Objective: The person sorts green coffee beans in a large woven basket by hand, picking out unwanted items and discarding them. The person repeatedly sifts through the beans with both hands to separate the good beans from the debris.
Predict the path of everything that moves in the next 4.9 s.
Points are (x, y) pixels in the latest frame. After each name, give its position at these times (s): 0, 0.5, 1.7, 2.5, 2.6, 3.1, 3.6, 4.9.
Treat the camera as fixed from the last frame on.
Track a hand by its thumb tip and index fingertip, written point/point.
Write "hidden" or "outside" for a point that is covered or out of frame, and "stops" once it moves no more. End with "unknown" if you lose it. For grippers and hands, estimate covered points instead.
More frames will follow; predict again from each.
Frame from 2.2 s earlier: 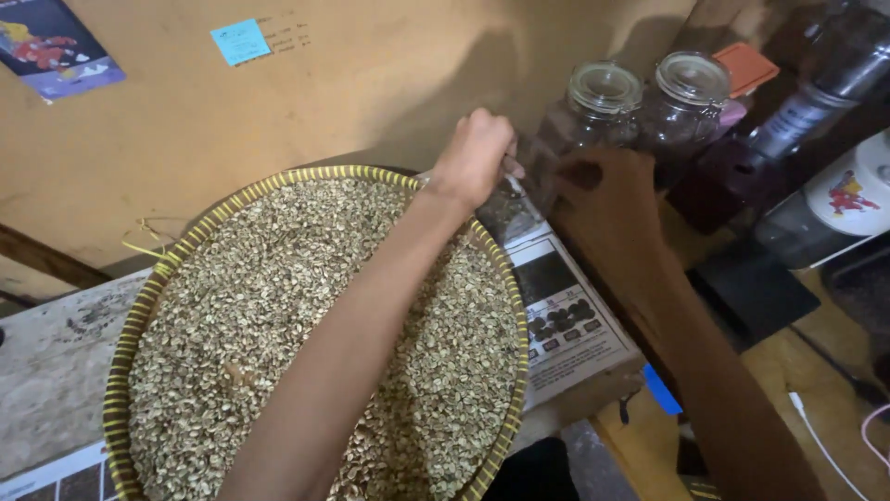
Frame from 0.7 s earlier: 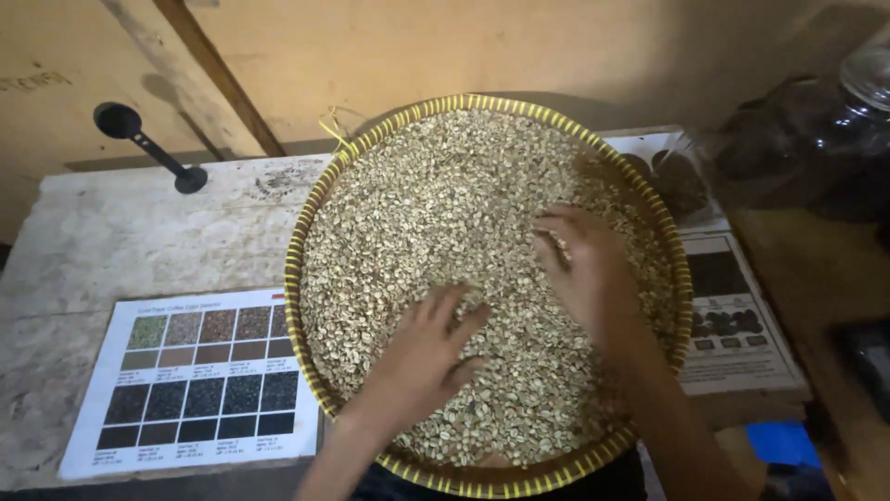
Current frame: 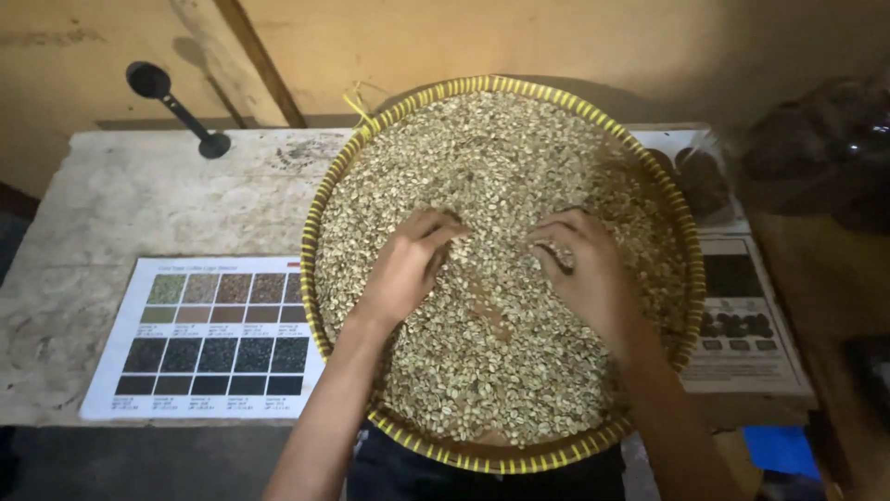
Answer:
left hand: (445, 251)/(469, 240) (446, 254)/(473, 242) (492, 286)/(488, 278) (471, 269)/(469, 266) (468, 268)/(467, 266) (463, 270)/(460, 267) (464, 274)/(463, 270) (582, 362)/(599, 329)
right hand: (533, 256)/(528, 244) (507, 327)/(513, 321) (530, 317)/(521, 307) (520, 292)/(514, 285) (510, 292)/(504, 289) (506, 284)/(508, 278) (546, 339)/(543, 331) (789, 138)/(777, 144)

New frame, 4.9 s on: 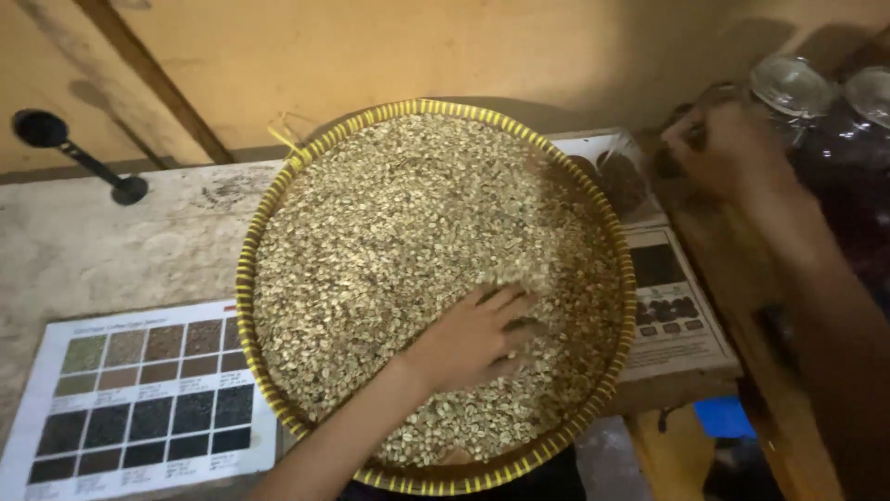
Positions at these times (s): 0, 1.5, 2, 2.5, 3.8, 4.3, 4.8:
left hand: (529, 368)/(542, 334) (418, 347)/(423, 300) (418, 318)/(447, 275) (388, 346)/(385, 310) (503, 375)/(533, 332) (381, 325)/(402, 296) (376, 329)/(385, 306)
right hand: (679, 140)/(671, 146) (517, 289)/(501, 275) (529, 332)/(523, 321) (491, 345)/(471, 332) (551, 324)/(537, 297) (531, 333)/(516, 314) (493, 381)/(500, 383)

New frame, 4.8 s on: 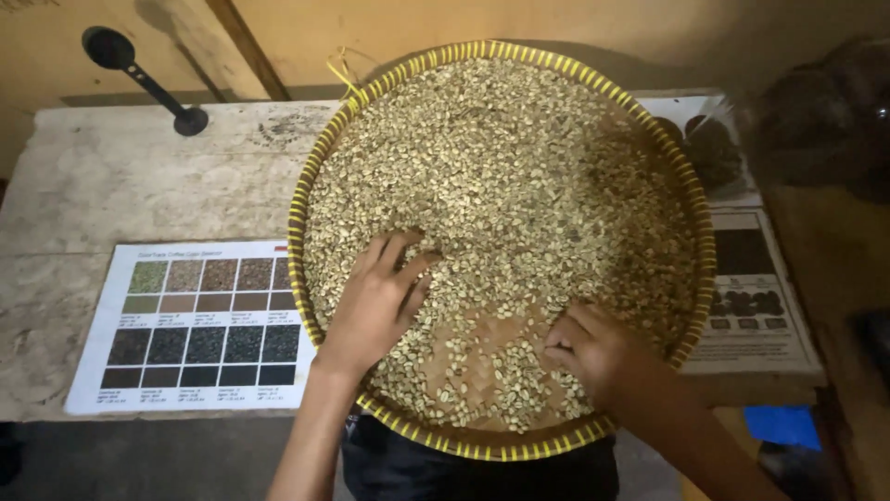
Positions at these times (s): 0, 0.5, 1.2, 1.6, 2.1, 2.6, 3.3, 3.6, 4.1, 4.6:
left hand: (429, 286)/(441, 263) (429, 287)/(438, 266) (427, 288)/(440, 266) (429, 287)/(440, 265) (475, 312)/(488, 285) (587, 275)/(613, 242) (436, 292)/(469, 256) (386, 268)/(416, 231) (412, 269)/(388, 224) (544, 275)/(566, 243)
right hand: (545, 355)/(552, 358) (477, 362)/(472, 360) (471, 372)/(464, 372) (491, 404)/(477, 370) (765, 165)/(769, 173) (819, 79)/(837, 76) (526, 263)/(504, 231) (402, 348)/(393, 288) (536, 219)/(516, 189) (597, 216)/(593, 204)

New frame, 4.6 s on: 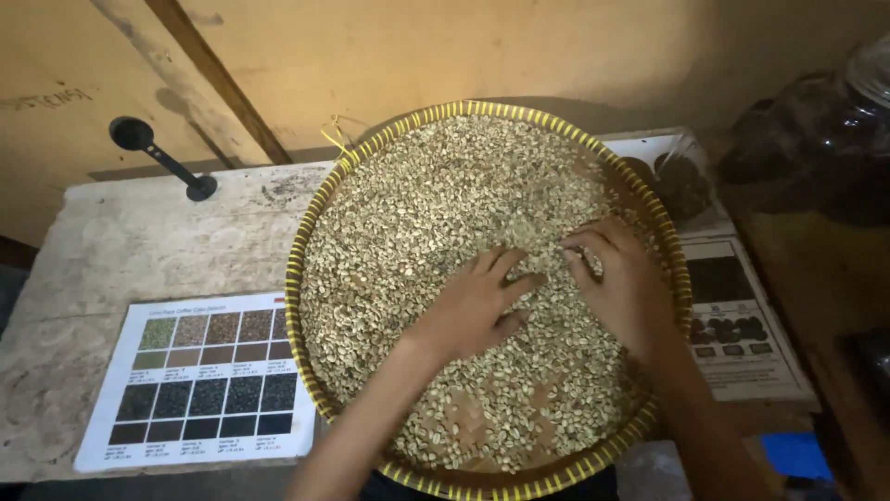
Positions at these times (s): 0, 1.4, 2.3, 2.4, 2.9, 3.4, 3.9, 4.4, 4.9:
left hand: (521, 313)/(541, 281) (407, 275)/(431, 255) (408, 276)/(428, 257) (409, 276)/(429, 257) (408, 276)/(428, 256) (423, 284)/(443, 267) (456, 299)/(460, 292) (463, 284)/(464, 284) (473, 280)/(473, 273)
right hand: (568, 254)/(565, 242) (460, 335)/(456, 330) (478, 310)/(480, 306) (481, 310)/(484, 309) (499, 281)/(509, 267) (479, 289)/(486, 287) (488, 293)/(487, 292) (522, 236)/(515, 237) (501, 281)/(496, 270)

